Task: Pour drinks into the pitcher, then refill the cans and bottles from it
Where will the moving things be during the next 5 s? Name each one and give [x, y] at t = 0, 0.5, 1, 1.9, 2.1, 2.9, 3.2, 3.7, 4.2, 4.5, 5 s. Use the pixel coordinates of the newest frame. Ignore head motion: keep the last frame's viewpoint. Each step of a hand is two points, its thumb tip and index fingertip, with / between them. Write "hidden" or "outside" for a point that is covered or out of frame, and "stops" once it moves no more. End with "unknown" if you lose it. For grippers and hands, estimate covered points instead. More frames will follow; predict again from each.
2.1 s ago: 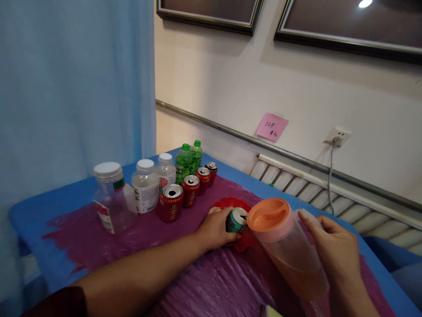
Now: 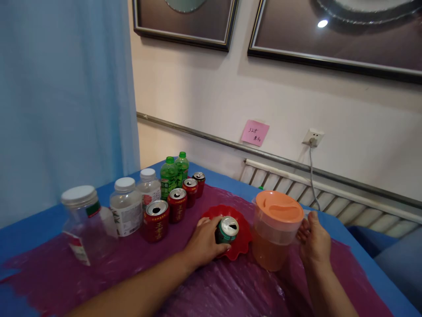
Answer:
clear pitcher with orange lid: [275, 232] [280, 235] [279, 232] [287, 230] stops
green can: [227, 231] [229, 231] [228, 228] [221, 211] [221, 211] [218, 208] [217, 207] [223, 215] [232, 221] [234, 224] [298, 269]
red scalloped plate: [228, 232] [228, 232] [228, 232] [231, 228] [230, 229] [234, 218] [236, 219] [230, 241] [234, 243] stops
left hand: [228, 249]/[226, 220] [226, 247]/[229, 221] [226, 244]/[226, 218] [224, 218]/[215, 200] [224, 220]/[215, 201] [223, 216]/[212, 197] [223, 215]/[211, 195] [225, 225]/[218, 203] [229, 232]/[223, 206] [225, 234]/[225, 205] [239, 244]/[234, 210]
right hand: [311, 211]/[309, 228] [319, 216]/[311, 221] [321, 217]/[321, 218] [230, 256]/[231, 249] [232, 255]/[231, 255] [236, 243]/[232, 245] [234, 249]/[231, 252] [224, 276]/[226, 273] [234, 237]/[238, 225] [223, 234]/[238, 208] [278, 270]/[286, 247]

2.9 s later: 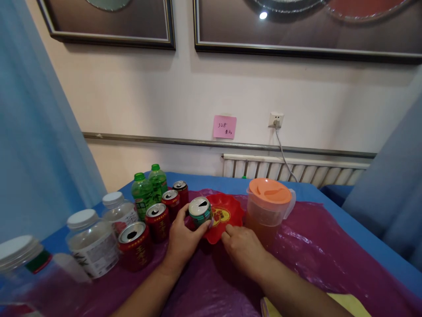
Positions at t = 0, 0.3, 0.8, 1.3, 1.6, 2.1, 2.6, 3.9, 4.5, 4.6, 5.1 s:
green can: [200, 213] [198, 212] [207, 218] [214, 222] [217, 224] [271, 242] [317, 210] stops
red scalloped plate: [220, 217] [220, 218] [219, 241] stops
folded yellow cloth: [330, 306] [330, 306] [330, 306] [330, 306] [330, 306] [330, 306] [330, 306] outside outside stops
left hand: [208, 219]/[193, 204] [207, 218]/[191, 202] [212, 227]/[201, 208] [218, 233]/[207, 209] [215, 235]/[209, 207] [226, 240]/[217, 209] [220, 230]/[216, 209] [218, 225]/[214, 206] [217, 226]/[216, 208] [217, 226]/[216, 208] [212, 229]/[211, 210]
right hand: [227, 240]/[225, 243] [226, 246]/[224, 251] [221, 277]/[223, 273] [222, 235]/[224, 223] [210, 236]/[221, 206] [266, 250]/[269, 227] [312, 207]/[319, 199] outside/[361, 316] outside outside outside

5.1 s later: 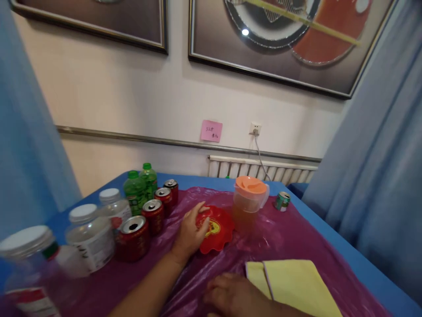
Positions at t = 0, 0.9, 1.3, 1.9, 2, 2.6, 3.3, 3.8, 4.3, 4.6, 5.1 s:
clear pitcher with orange lid: [248, 203] [248, 203] [248, 203] [248, 203] [248, 203] [248, 203] [248, 203] [248, 204] [247, 204] [252, 208] [250, 215]
red can with gold lettering: [134, 239] [134, 239] [136, 234] [178, 244] [193, 248] [197, 228] [199, 214] [202, 218] [203, 220] [204, 221] [207, 225]
left hand: [205, 218]/[205, 204] [189, 199]/[187, 183] [149, 231]/[140, 213] [187, 247]/[175, 214] [200, 251]/[189, 213] [202, 249]/[201, 217] [205, 221]/[192, 205] [208, 227]/[198, 208] [208, 230]/[200, 210] [211, 233]/[202, 212] [214, 239]/[208, 213]
right hand: outside/[205, 313] outside/[168, 314] outside/[169, 308] [184, 292]/[207, 238] [191, 279]/[211, 235] [206, 259]/[213, 230] [269, 179]/[270, 181] [266, 186]/[260, 192] [260, 182]/[264, 195] [261, 180]/[268, 195] [254, 185]/[267, 199]

